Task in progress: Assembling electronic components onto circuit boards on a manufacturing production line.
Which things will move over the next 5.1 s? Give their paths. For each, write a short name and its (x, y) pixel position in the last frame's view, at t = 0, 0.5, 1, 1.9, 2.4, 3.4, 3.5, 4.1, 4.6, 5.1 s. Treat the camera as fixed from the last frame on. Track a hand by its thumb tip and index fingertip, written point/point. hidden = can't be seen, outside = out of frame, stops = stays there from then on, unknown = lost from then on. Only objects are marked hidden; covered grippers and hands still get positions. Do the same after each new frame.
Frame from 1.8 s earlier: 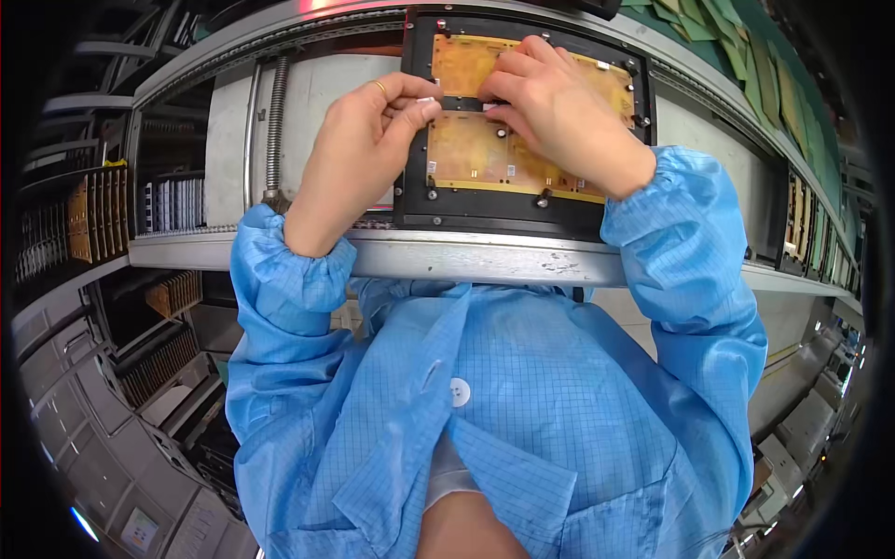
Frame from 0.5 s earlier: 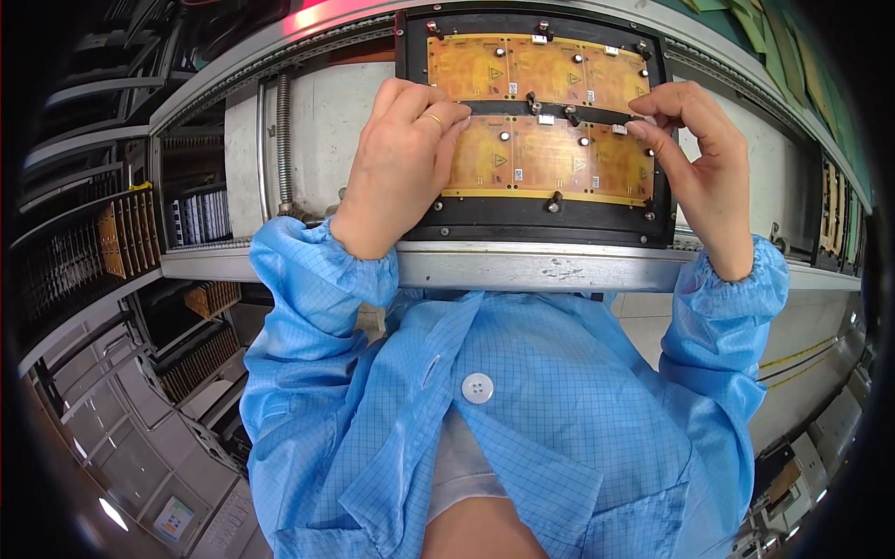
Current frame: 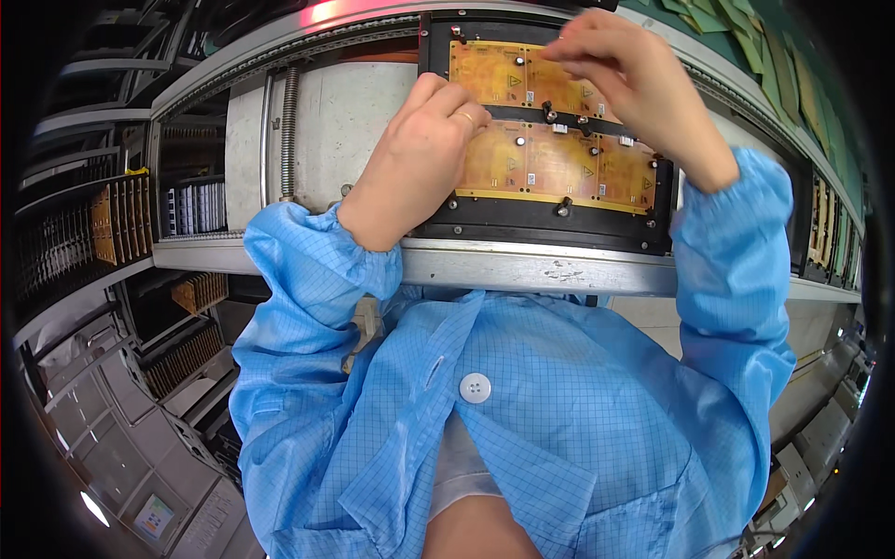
beige strip: hidden hidden hidden hidden (552, 91) (513, 84) stops
green strip: hidden hidden hidden hidden hidden outside outside (686, 72) (628, 111) (720, 473)
left hand: (466, 130)/(481, 115) (431, 129)/(435, 95) (398, 142)/(402, 118) (407, 199)/(435, 162) (437, 217)/(460, 156) (348, 168)/(356, 118) (348, 167)/(358, 120) (347, 166)/(364, 136) (352, 160)/(369, 140) (386, 186)/(413, 135)
right hand: (572, 61)/(561, 50) (495, 42)/(490, 32) (507, 45)/(500, 37) outside (546, 150)/(571, 113) outside outside (695, 125)/(697, 93) (608, 169)/(632, 138) (632, 179)/(665, 153)

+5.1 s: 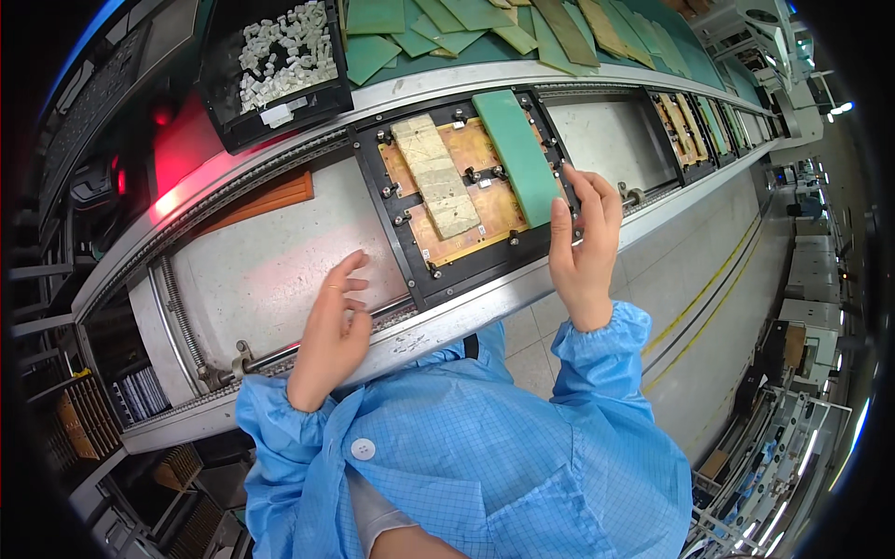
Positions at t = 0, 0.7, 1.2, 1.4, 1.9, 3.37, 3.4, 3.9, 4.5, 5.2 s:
black carrier tray with circuit boards: (475, 187) (573, 148) (582, 146) (734, 291) stops
black carrier tray with clips: hidden hidden hidden hidden outside outside outside outside (424, 549) (416, 550)
left hand: (359, 313)/(363, 257) (464, 260)/(492, 207) (499, 235)/(528, 190) (404, 211)/(360, 119) outside outside outside outside/(317, 546) (269, 527)/(263, 484) outside
right hand: (556, 203)/(569, 169) (579, 230)/(570, 211) (549, 227)/(546, 194) (563, 169)/(560, 140) (364, 236)/(353, 218) outside outside (546, 437)/(495, 433) (564, 391)/(513, 382) (577, 429)/(515, 409)

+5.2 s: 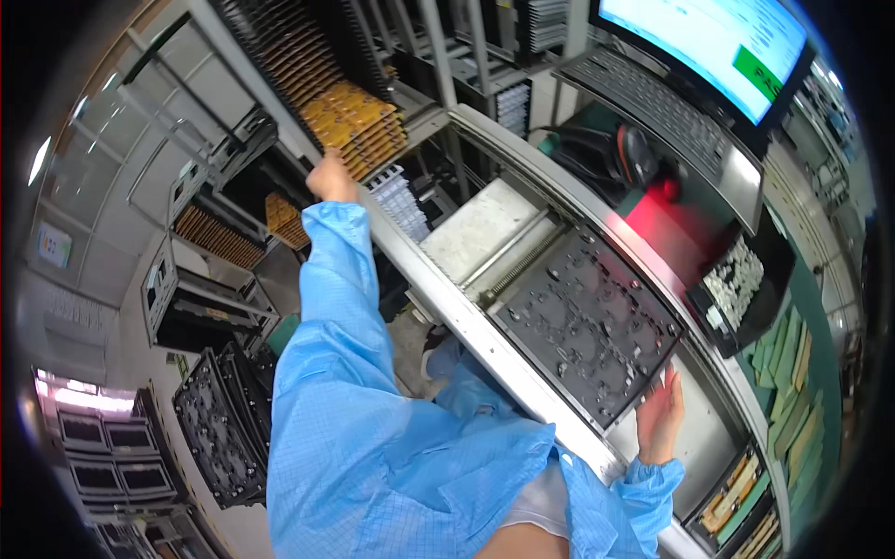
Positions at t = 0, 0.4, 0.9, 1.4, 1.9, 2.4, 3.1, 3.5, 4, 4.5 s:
black carrier tray with clips: (590, 326) (600, 352) stops
yellow circuit board: (355, 115) (416, 153) (656, 317) (666, 265) (668, 263) (684, 310) (663, 294) (663, 293) (676, 259) (638, 302)
yellow circuit board: (326, 119) (377, 164) (608, 309) (627, 251) (630, 249) (641, 301) (616, 276) (612, 269) (644, 231) (443, 232)
left hand: (333, 149)/(339, 156) (379, 205)/(394, 185) (408, 386)/(418, 389) (405, 381)/(415, 391) (383, 399)/(391, 410) (415, 384)/(429, 391) (641, 304)/(627, 244) (635, 288)/(623, 244) (633, 261)/(618, 242) (465, 224)/(421, 194)
right hand: (681, 375)/(664, 351) (677, 375)/(683, 343) (662, 346)/(674, 309) (670, 278)/(681, 255) (671, 274)/(681, 254) (692, 350)/(707, 308) (645, 304)/(671, 266) (642, 293)/(671, 269) (635, 278)/(663, 263) (641, 296)/(645, 273)

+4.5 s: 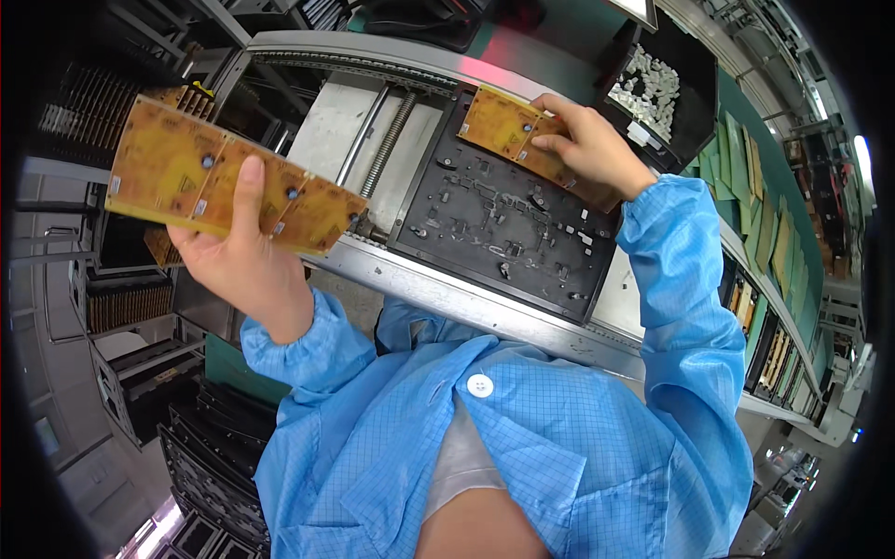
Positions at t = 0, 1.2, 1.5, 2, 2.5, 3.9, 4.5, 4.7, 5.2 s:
yellow circuit board: (538, 144) (534, 171) (557, 200) stops
yellow circuit board: (235, 184) (288, 192) (352, 180) (534, 228) (523, 243) (537, 259) stops
left hand: (252, 159)/(195, 160) (307, 172)/(259, 158) (334, 173)/(306, 143) (452, 181)/(468, 142) (438, 200)/(470, 181) (474, 228)/(494, 190) (523, 188)/(506, 182) (561, 229)/(540, 222) (493, 208)/(473, 191)
right hand: (538, 136)/(533, 108) (535, 217)/(530, 178) (530, 236)/(531, 174) (585, 245)/(573, 210) (584, 262)/(571, 216) (538, 292)/(555, 257) (508, 259)/(515, 229) (546, 298)/(559, 267) (580, 297)/(596, 241)

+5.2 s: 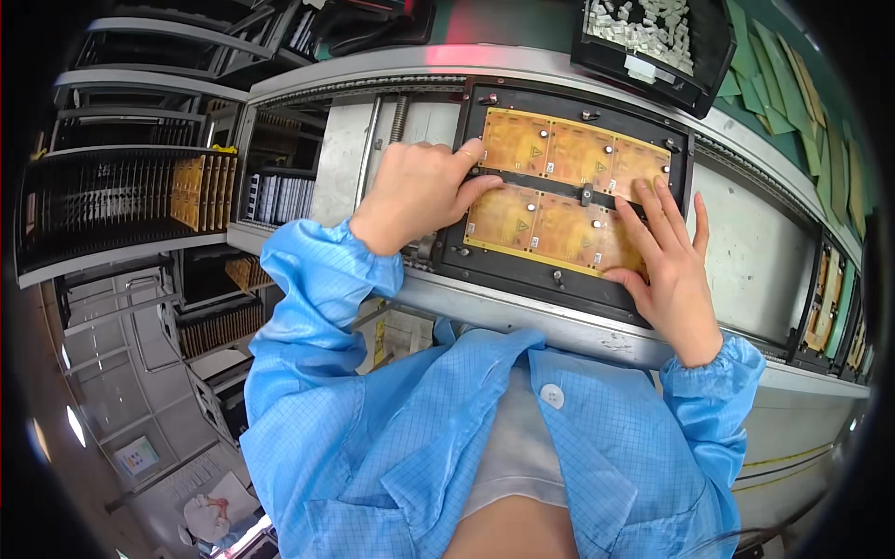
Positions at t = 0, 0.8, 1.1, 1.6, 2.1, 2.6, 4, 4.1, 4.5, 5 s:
left hand: (493, 179)/(465, 164) (435, 256)/(438, 242) (440, 248)/(448, 236) (452, 244)/(465, 237) (595, 297)/(614, 270) (634, 297)/(636, 280) (626, 135)/(616, 122) (602, 109)/(596, 98) (591, 122)/(603, 119) (584, 121)/(605, 119)
right hand: (618, 273)/(627, 201) (588, 305)/(602, 283) (566, 298)/(577, 286) (581, 272)/(576, 262) (682, 298)/(674, 277) (683, 297)/(656, 261) (712, 268)/(714, 259) (715, 230)/(727, 231) (682, 153)/(696, 147) (674, 141)/(694, 156)

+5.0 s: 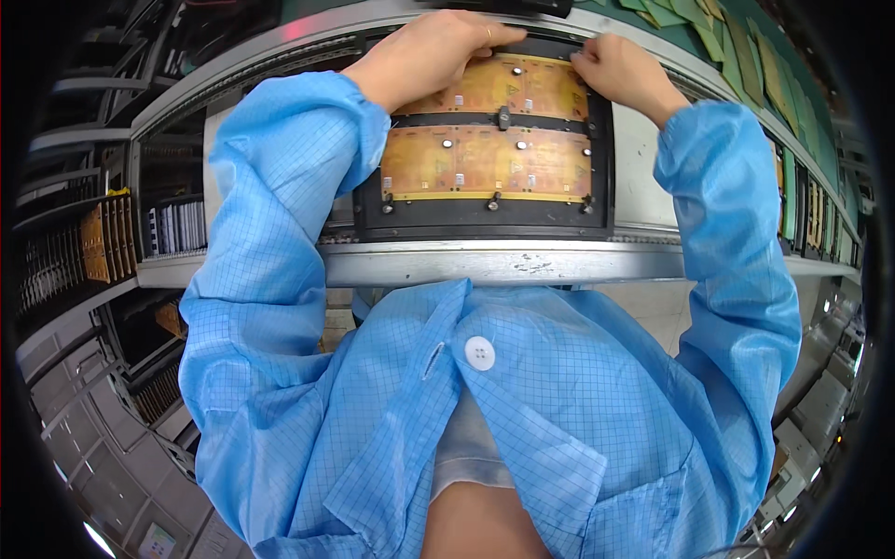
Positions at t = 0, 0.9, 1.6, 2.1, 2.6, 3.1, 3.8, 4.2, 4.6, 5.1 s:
handful of white connectors: hidden hidden outside outside outside (399, 100) (403, 116) stops
small white connector: hidden hidden hidden hidden hidden hidden (441, 94) (520, 86) (542, 66) (526, 61)
left hand: (466, 52)/(489, 47) (410, 54)/(386, 58) outside outside outside (412, 96)/(416, 83) (373, 74)/(380, 77) outside (431, 88)/(425, 68) (403, 64)/(411, 52)
right hand: (569, 55)/(595, 67) (545, 137)/(492, 99) (628, 100)/(617, 91) (550, 107)/(535, 80) (575, 99)/(557, 84) (574, 99)/(556, 84) (459, 97)/(445, 75) (499, 87)/(482, 69) (546, 68)/(539, 65) (529, 60)/(517, 49)

